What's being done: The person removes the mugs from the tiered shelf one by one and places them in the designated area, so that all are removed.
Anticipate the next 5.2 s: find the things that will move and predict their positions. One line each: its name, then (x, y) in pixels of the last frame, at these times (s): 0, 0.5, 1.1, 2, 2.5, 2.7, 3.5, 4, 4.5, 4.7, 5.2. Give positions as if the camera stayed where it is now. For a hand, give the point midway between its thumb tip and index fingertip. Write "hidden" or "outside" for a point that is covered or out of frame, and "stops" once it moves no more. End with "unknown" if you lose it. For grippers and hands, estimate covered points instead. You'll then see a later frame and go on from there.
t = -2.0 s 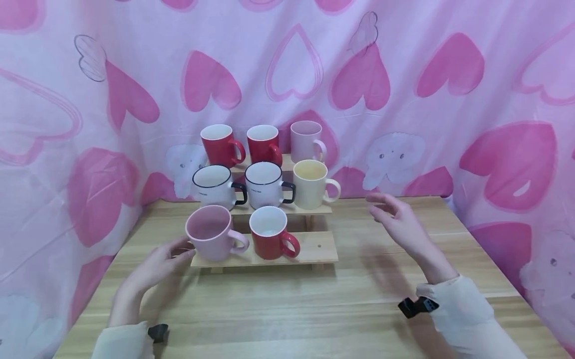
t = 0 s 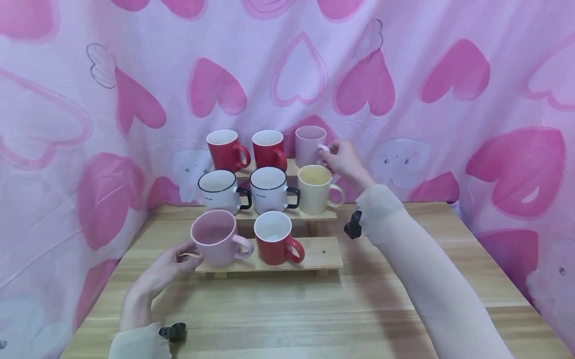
small pale pink mug: (311, 147) (315, 147) (356, 139) (358, 191) (352, 198) (350, 199) stops
right hand: (322, 153) (327, 150) (366, 146) (365, 204) (354, 213) (352, 213) (351, 216) (351, 216) (357, 209) (360, 203) (363, 195)

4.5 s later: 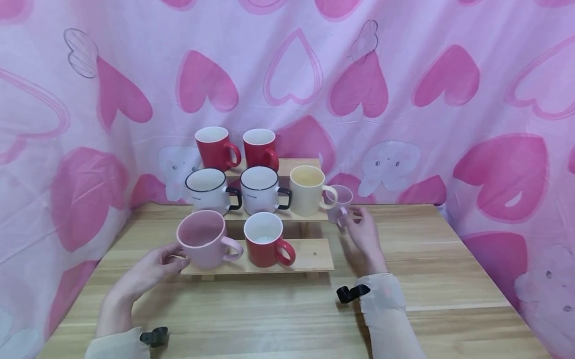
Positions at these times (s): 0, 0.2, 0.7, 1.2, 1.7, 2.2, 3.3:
right hand: (349, 211) (352, 205) (356, 197) (323, 185) (281, 171) (277, 148) (268, 157)

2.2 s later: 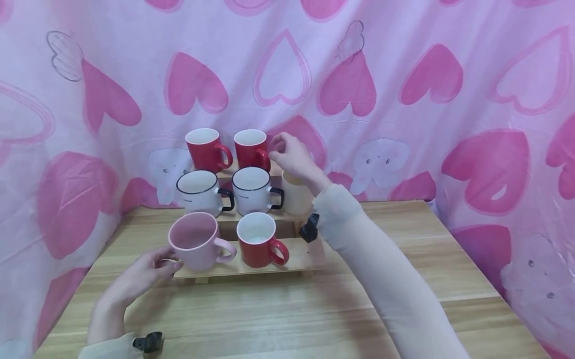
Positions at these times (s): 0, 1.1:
right hand: (268, 148) (259, 158)

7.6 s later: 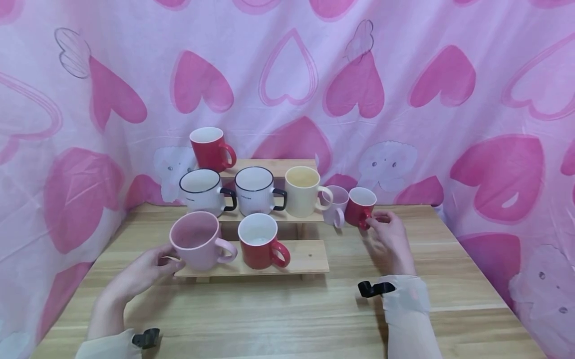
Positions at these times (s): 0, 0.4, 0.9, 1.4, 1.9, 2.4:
right hand: (373, 217) (374, 207) (372, 191) (348, 186) (287, 164) (242, 153)

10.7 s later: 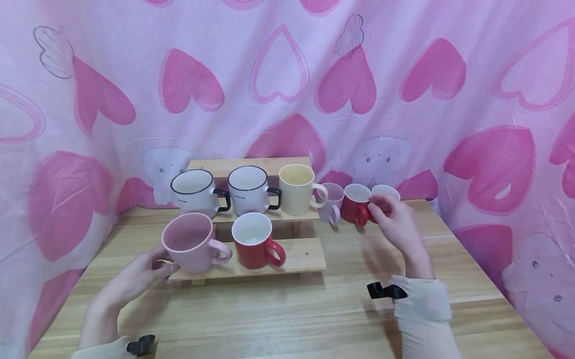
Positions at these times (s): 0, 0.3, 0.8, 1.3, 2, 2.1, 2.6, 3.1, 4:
cream yellow mug: (296, 188) (296, 188) (296, 188) (296, 188) (297, 189) (296, 189) (294, 189) (320, 174) (394, 146)
right hand: (372, 203) (363, 203) (336, 199) (317, 196) (317, 195) (317, 195) (315, 194) (338, 182) (419, 156)

